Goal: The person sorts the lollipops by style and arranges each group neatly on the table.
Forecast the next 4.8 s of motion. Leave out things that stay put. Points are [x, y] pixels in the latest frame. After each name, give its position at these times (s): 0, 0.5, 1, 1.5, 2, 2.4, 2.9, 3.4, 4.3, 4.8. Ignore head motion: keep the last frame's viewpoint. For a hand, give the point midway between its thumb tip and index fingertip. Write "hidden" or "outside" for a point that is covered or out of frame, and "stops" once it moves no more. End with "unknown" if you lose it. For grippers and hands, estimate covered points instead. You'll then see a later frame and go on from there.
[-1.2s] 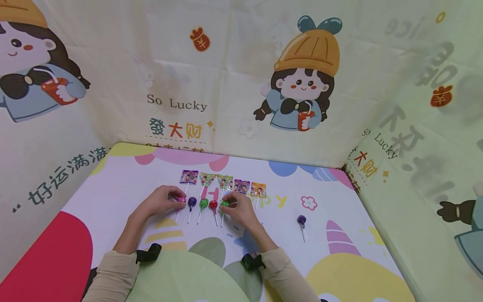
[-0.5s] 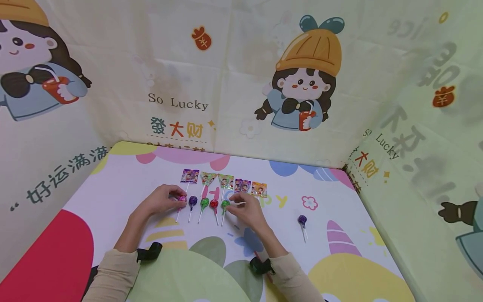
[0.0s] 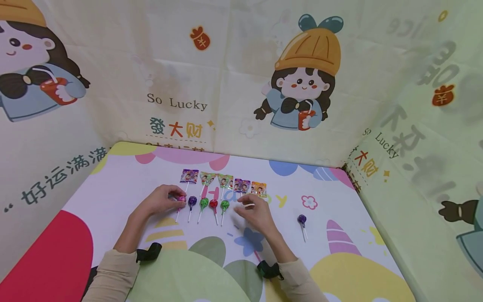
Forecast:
right hand: [235, 207] [245, 209] [254, 209] [263, 209] [272, 209] [280, 209] [291, 209] [298, 213] [300, 219] [301, 219]

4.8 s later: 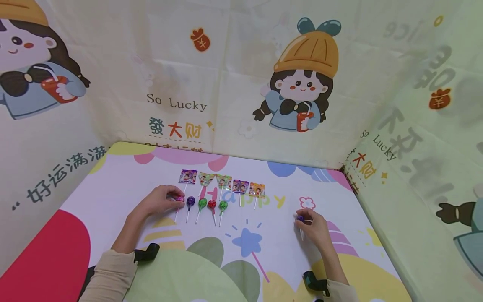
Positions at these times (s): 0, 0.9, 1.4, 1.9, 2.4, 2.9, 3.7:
purple round lollipop: [300, 221] [292, 214] [284, 210] [275, 208] [266, 206] [255, 205] [238, 206]
right hand: [298, 220] [290, 212] [282, 209] [272, 207] [262, 205] [251, 204] [233, 206]

